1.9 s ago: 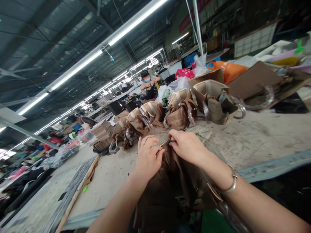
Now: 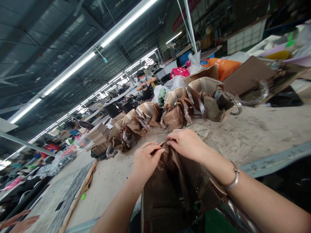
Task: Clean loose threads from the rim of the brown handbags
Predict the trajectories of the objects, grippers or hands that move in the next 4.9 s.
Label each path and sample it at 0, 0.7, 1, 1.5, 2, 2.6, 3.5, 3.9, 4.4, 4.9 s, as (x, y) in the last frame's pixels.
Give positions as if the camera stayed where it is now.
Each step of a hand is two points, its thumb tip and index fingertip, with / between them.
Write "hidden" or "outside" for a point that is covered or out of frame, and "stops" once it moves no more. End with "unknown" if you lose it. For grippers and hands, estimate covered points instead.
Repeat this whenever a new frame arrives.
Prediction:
left hand: (162, 150)/(162, 149) (160, 148)/(160, 148) (158, 148)/(159, 148) (158, 147)/(157, 149) (159, 146)/(158, 144) (159, 150)/(157, 145) (157, 151)/(152, 162) (159, 155)/(159, 158) (155, 151)/(156, 156) (157, 148)/(158, 152)

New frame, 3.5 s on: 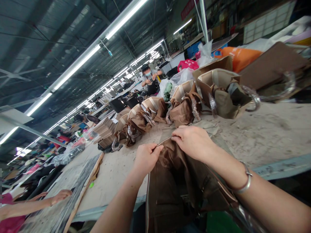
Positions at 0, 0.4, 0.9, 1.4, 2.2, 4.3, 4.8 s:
brown handbag with plastic-wrapped handles: (181, 184) (179, 184) (180, 184) (182, 184) (182, 186) (155, 185) (151, 186)
left hand: (162, 146)/(157, 157) (164, 151)/(164, 154) (160, 146)/(161, 151) (163, 144)/(163, 148) (168, 149)/(171, 144) (133, 171)/(138, 171) (149, 210)/(136, 182)
right hand: (174, 137)/(176, 140) (175, 137)/(177, 140) (174, 137)/(175, 140) (175, 137)/(175, 140) (173, 133)/(171, 136) (156, 176)/(163, 151) (159, 183)/(162, 161)

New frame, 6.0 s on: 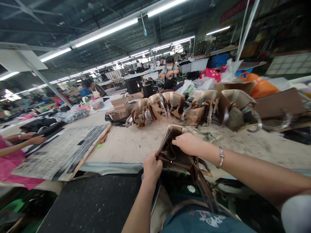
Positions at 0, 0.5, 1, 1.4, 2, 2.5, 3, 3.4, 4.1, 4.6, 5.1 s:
brown handbag with plastic-wrapped handles: (177, 153) (174, 157) (172, 158) (176, 157) (175, 157) (176, 159) (174, 157) (175, 155) stops
left hand: (157, 161)/(161, 151) (155, 167)/(158, 158) (155, 167)/(158, 158) (161, 164)/(160, 152) (159, 162)/(163, 158) (160, 162)/(163, 156) (160, 151)/(155, 146) (157, 148)/(159, 151) stops
right hand: (180, 144)/(177, 146) (178, 166)/(172, 157) (172, 162)/(172, 162) (175, 147)/(174, 146) (173, 139)/(171, 136) (170, 137)/(167, 136) (168, 134)/(165, 133) (170, 136)/(171, 135) (169, 133)/(170, 134) (168, 132)/(169, 133) (166, 132)/(169, 132)

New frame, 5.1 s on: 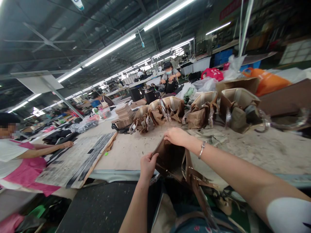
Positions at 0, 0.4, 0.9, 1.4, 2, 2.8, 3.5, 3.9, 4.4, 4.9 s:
brown handbag with plastic-wrapped handles: (173, 161) (174, 161) (163, 155) (175, 165) (175, 160) (176, 157) (175, 157) (174, 157) (176, 156) (175, 160)
left hand: (157, 154)/(159, 155) (157, 153)/(158, 154) (159, 155)/(159, 150) (165, 151)/(160, 149) (164, 142)/(163, 145) (165, 143)/(165, 145) (172, 143)/(167, 140) (168, 135)/(167, 137) stops

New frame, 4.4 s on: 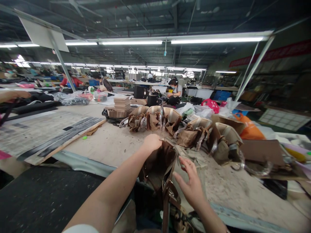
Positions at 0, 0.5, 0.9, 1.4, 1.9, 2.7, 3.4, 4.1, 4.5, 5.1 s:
brown handbag with plastic-wrapped handles: (159, 166) (158, 169) (164, 171) (162, 172) stops
left hand: (161, 142)/(159, 143) (159, 141)/(157, 142) (147, 151)/(142, 157) (167, 162)/(172, 157) (175, 164)/(177, 159) (172, 157)/(168, 155) (172, 156)/(167, 154) (164, 148)/(161, 149) (162, 153)/(161, 151) (164, 149)/(161, 149)
right hand: (177, 172)/(180, 158) (167, 194)/(175, 168) (189, 178)/(185, 157) (179, 175)/(180, 157) (177, 170)/(176, 159) (178, 165)/(175, 159) (176, 159)/(175, 161) (177, 158)/(177, 162) (175, 157)/(175, 156) (175, 156)/(177, 160)

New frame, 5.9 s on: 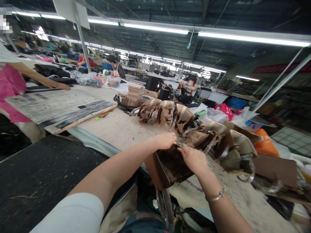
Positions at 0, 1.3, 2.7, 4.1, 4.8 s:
left hand: (177, 144)/(174, 143) (172, 147)/(170, 139) (171, 141)/(169, 141) (170, 148)/(168, 134) (169, 145)/(168, 143)
right hand: (180, 149)/(184, 154) (177, 144)/(181, 150) (173, 149)/(177, 146) (174, 141)/(177, 146) (177, 145)/(179, 150)

